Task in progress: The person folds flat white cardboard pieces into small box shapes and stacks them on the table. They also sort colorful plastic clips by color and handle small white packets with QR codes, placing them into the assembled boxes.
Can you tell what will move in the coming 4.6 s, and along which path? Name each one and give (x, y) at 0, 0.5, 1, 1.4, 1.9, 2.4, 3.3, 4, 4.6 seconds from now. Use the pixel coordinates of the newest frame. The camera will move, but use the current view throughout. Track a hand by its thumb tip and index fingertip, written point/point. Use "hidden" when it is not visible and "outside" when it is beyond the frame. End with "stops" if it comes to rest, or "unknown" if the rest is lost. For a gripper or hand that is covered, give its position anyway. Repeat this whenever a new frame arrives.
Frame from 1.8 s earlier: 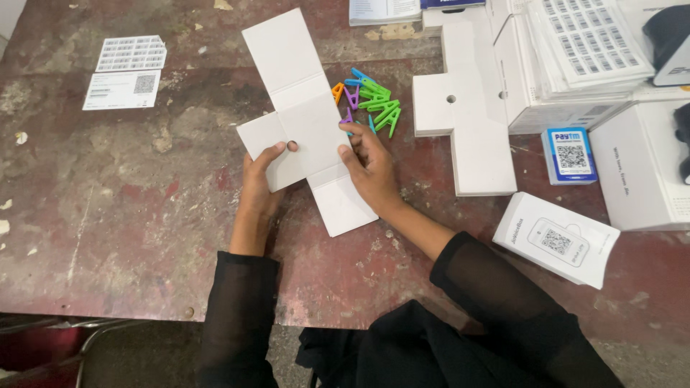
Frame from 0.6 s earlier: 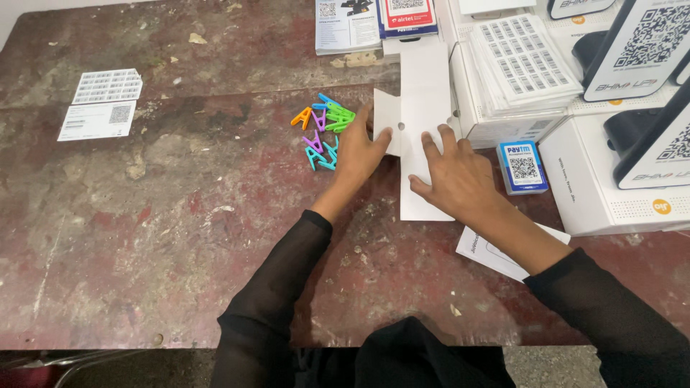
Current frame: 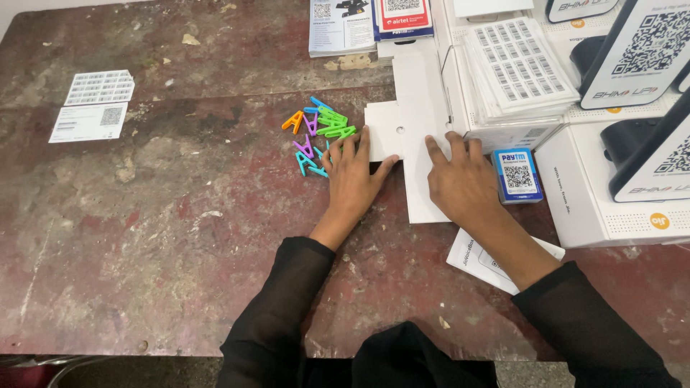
flat white cardboard box blank: (422, 127) (423, 125) (421, 123) (423, 123) (422, 123) (426, 112) stops
blue plastic clip: (316, 106) (316, 106) (316, 106) (316, 106) (316, 106) (316, 106) (297, 88) stops
orange plastic clip: (293, 122) (293, 122) (293, 122) (293, 122) (293, 122) (293, 122) (252, 122) (241, 128) (241, 128)
purple plastic clip: (312, 124) (312, 124) (312, 124) (312, 124) (312, 124) (312, 124) (265, 116) (247, 121) (247, 121)
purple plastic clip: (304, 147) (304, 147) (304, 147) (304, 147) (304, 147) (304, 147) (252, 139) (243, 145) (243, 145)
teal plastic clip: (303, 162) (303, 162) (303, 162) (303, 162) (303, 162) (303, 162) (251, 155) (238, 164) (238, 164)
green plastic clip: (342, 142) (342, 142) (342, 142) (342, 142) hidden hidden hidden (297, 111) (324, 90)
green plastic clip: (330, 125) (330, 125) (330, 125) (330, 125) (330, 125) (330, 125) (283, 115) (267, 112) (267, 112)
green plastic clip: (333, 116) (333, 116) (333, 116) (333, 116) (333, 116) (333, 116) (279, 104) (261, 102) (261, 102)
left hand: (395, 159)/(364, 127) (393, 162)/(369, 129) (390, 161)/(367, 126) (389, 161)/(361, 129) (395, 162)/(363, 130) (392, 168)/(362, 131) (311, 134)/(309, 109) (311, 127)/(313, 115) (314, 90)/(310, 76)
right hand: (436, 171)/(430, 140) (394, 217)/(394, 172) (398, 240)/(391, 185) (397, 235)/(403, 187) (395, 231)/(399, 187) (391, 221)/(399, 181) (347, 162)/(351, 138) (342, 69)/(345, 67) (332, 83)/(327, 75)

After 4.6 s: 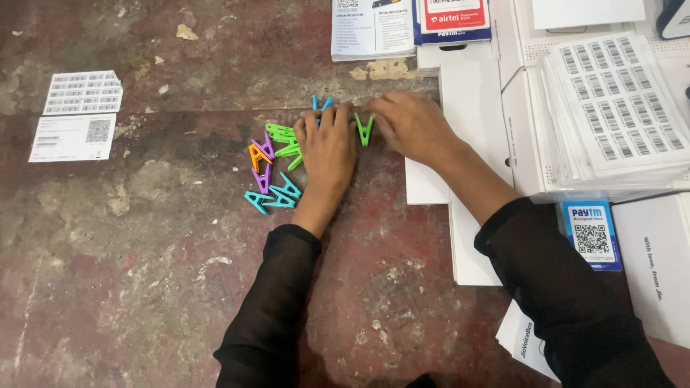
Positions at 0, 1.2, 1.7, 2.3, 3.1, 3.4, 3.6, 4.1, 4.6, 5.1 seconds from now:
green plastic clip: (364, 130) (364, 130) (364, 130) (368, 139) (363, 144) stops
green plastic clip: hidden (327, 154) (339, 155) (355, 144) (350, 139) stops
green plastic clip: (290, 153) (290, 153) (290, 153) (290, 153) (290, 153) (290, 153) (290, 153) (290, 153) (290, 146) (338, 160)
left hand: (352, 123)/(348, 106) (316, 166)/(327, 153) (334, 165)/(342, 147) (344, 153)/(349, 121) (356, 159)/(354, 136) (357, 160)/(355, 138) (357, 160)/(355, 138) (355, 162)/(352, 130) (302, 156)/(300, 140) (331, 161)/(339, 136)
right hand: (375, 117)/(369, 107) (382, 119)/(376, 115) (380, 127)/(376, 117) (377, 132)/(369, 120) stops

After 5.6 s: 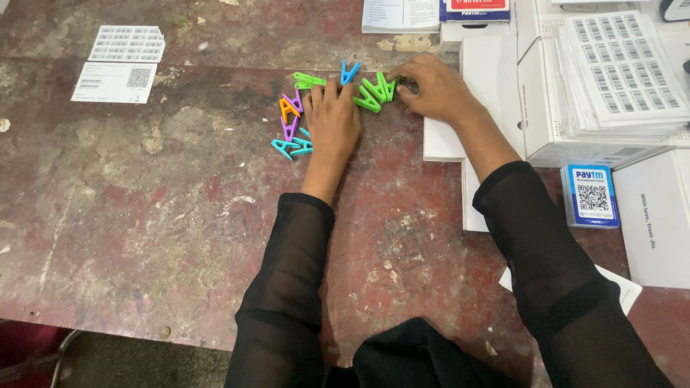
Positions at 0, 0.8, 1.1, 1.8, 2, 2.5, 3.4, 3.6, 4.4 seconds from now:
green plastic clip: (309, 81) (309, 81) (309, 81) (309, 81) (309, 81) (307, 81) (316, 93) (332, 96) (359, 109)
left hand: (352, 102)/(354, 86) (363, 103)/(358, 92) (364, 103)/(360, 92) (367, 104)/(367, 86) (368, 104)/(368, 86) (325, 104)/(328, 76) (316, 98)/(319, 87) (332, 105)/(337, 95) (343, 105)/(347, 97)

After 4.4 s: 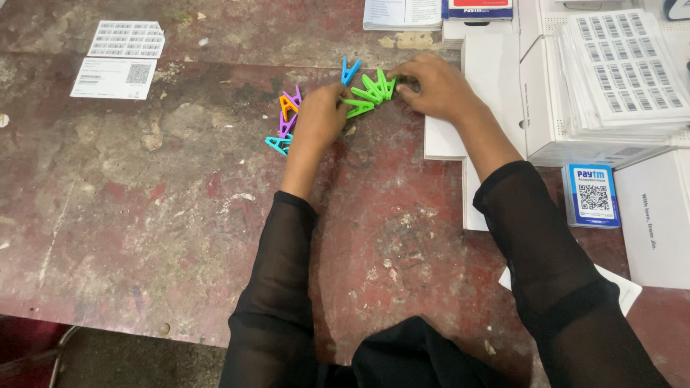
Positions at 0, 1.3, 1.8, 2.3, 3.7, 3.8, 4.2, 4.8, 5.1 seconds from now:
green plastic clip: (387, 85) (386, 86) (386, 85) (388, 88) (397, 117) (396, 119) (397, 124) stops
green plastic clip: (374, 86) (374, 86) (374, 86) (374, 86) (386, 125) (389, 128) (392, 131) stops
green plastic clip: (368, 95) (368, 95) (368, 95) (368, 95) (384, 136) (387, 139) (390, 141) (397, 143) (396, 142)
green plastic clip: (359, 107) (368, 107) (367, 105) (363, 106) (393, 146) (395, 151) stops
left hand: (343, 103)/(347, 95) (350, 112)/(361, 109) (353, 106)/(361, 99) (357, 116)/(356, 81) (371, 101)/(376, 93) (371, 101)/(378, 93) (368, 100)/(390, 89) stops
right hand: (401, 90)/(393, 76) (396, 95)/(392, 78) (395, 95)/(392, 78) (400, 98)/(386, 71) (414, 147)/(393, 144) (416, 152)/(396, 148) (416, 163)/(398, 151) (406, 176)/(397, 106) (398, 168)/(394, 101)

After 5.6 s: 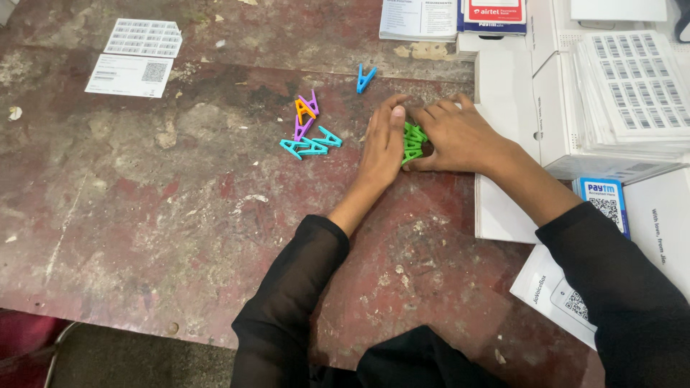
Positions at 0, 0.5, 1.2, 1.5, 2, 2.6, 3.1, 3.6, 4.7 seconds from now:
blue plastic clip: (364, 78) (364, 78) (364, 78) (364, 78) (364, 78) (364, 78) (359, 78) (380, 94) (389, 94)
teal plastic clip: (330, 138) (330, 138) (330, 138) (330, 138) (330, 138) hidden hidden hidden (349, 123)
left hand: (398, 110)/(402, 97) (401, 113)/(405, 97) (403, 114)/(411, 103) (405, 117)/(414, 106) (397, 106)/(397, 97) (361, 121)/(361, 106) (362, 123)/(363, 103) (365, 110)/(357, 107) (339, 123)/(349, 105)
right hand: (411, 173)/(418, 116) (415, 171)/(418, 116) (418, 173)/(422, 127) (418, 173)/(420, 125) (412, 174)/(411, 112) (369, 102)/(367, 71) (365, 103)/(361, 75) (376, 108)/(374, 92) (384, 112)/(384, 72)

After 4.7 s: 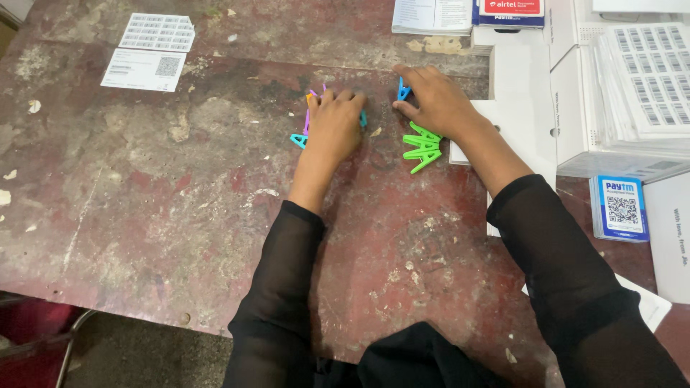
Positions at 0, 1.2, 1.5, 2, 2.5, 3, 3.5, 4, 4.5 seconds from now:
teal plastic clip: (321, 142) (321, 142) (327, 140) (336, 137) (371, 109) (365, 105) (380, 96) stops
teal plastic clip: (363, 119) (389, 84) stops
left hand: (352, 119)/(362, 100) (383, 99)/(377, 71) (374, 103)/(365, 67) (326, 140)/(322, 125) (365, 119)/(361, 95) (351, 106)/(353, 84) (366, 96)/(369, 85) stops
right hand: (398, 107)/(399, 66) (406, 100)/(396, 77) (407, 103)/(389, 87) (403, 103)/(385, 86) (407, 106)/(386, 92) stops

